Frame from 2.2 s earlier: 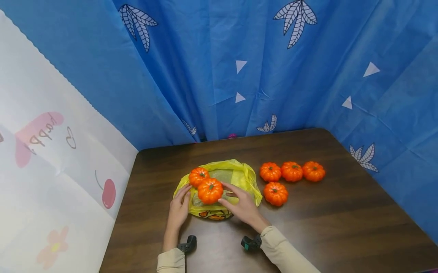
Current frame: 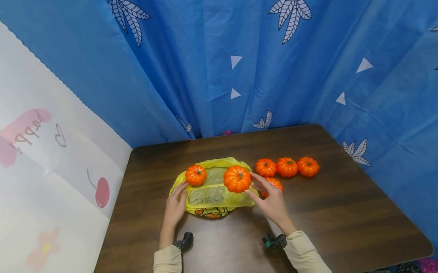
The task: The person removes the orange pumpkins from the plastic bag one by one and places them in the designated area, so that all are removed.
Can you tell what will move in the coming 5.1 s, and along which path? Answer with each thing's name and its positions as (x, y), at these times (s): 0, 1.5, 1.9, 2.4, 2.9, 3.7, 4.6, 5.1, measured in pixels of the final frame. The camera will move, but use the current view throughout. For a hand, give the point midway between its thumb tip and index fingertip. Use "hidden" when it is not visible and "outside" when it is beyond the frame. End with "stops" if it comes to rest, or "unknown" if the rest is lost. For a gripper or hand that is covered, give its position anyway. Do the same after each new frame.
small orange pumpkin: (237, 180) (267, 175) (277, 175) (285, 177) (292, 179) (295, 185) stops
right hand: (247, 185) (279, 182) (288, 183) (296, 185) (303, 187) (306, 192) (306, 194) (306, 190)

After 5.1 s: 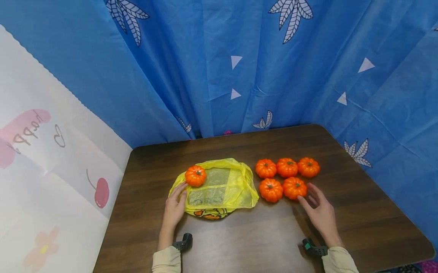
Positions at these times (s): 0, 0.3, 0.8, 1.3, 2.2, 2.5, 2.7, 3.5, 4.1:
right hand: (306, 191) (305, 186) (293, 175) (277, 168) (253, 163) (247, 164) (242, 164) (227, 166) (217, 168)

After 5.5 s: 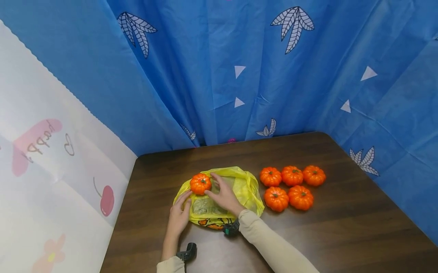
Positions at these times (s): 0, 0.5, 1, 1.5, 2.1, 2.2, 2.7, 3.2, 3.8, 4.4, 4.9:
small orange pumpkin: (201, 184) (201, 184) (201, 186) (201, 186) (201, 186) (202, 186) (202, 183) (204, 183) (209, 183) (222, 183) (234, 182)
right hand: (206, 184) (204, 187) (204, 188) (204, 188) (205, 188) (205, 188) (206, 186) (208, 185) (214, 186) (228, 187) (241, 186)

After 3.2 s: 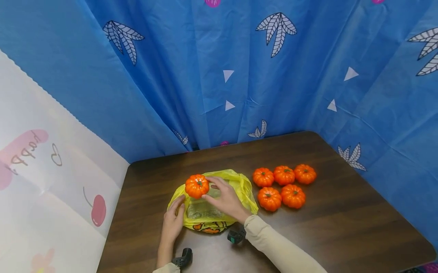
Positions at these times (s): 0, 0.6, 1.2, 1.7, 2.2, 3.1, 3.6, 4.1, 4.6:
small orange pumpkin: (197, 187) (202, 186) (215, 186) (227, 184) (242, 182) (261, 176) (269, 174) (281, 171) (291, 171)
right hand: (201, 189) (207, 189) (221, 189) (234, 188) (250, 186) (269, 181) (279, 179) (291, 177) (301, 177)

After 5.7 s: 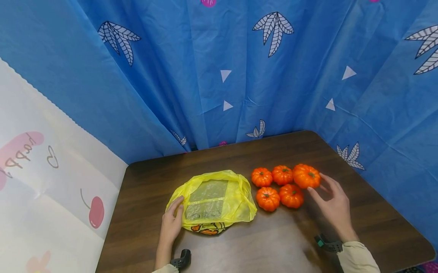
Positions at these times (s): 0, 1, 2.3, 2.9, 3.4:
small orange pumpkin: (307, 177) (313, 186) (314, 192) stops
right hand: (316, 183) (323, 191) (324, 198) stops

